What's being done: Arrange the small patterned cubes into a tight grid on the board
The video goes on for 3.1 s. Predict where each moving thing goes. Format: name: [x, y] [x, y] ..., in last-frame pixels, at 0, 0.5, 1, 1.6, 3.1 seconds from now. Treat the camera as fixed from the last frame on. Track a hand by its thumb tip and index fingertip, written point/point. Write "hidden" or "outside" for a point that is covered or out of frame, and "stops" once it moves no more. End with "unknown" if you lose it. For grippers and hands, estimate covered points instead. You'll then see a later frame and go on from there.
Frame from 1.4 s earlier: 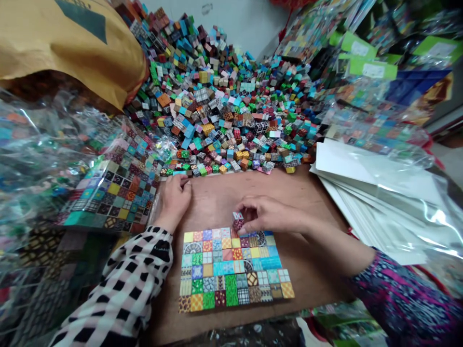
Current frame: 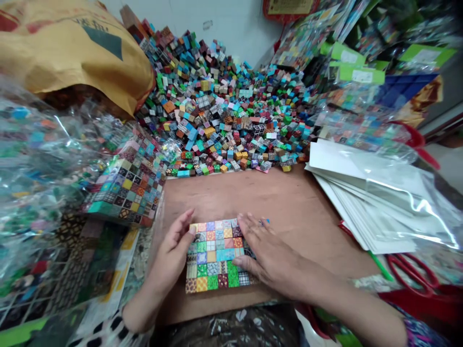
left hand: [195, 229]/[194, 210] [195, 238]/[193, 215] [197, 237]/[191, 216] [197, 240]/[188, 221] [198, 242]/[190, 221]
right hand: [234, 259]/[234, 221] [227, 268]/[232, 225] [228, 270]/[240, 228] [216, 307]/[223, 245] [277, 246]/[271, 216]

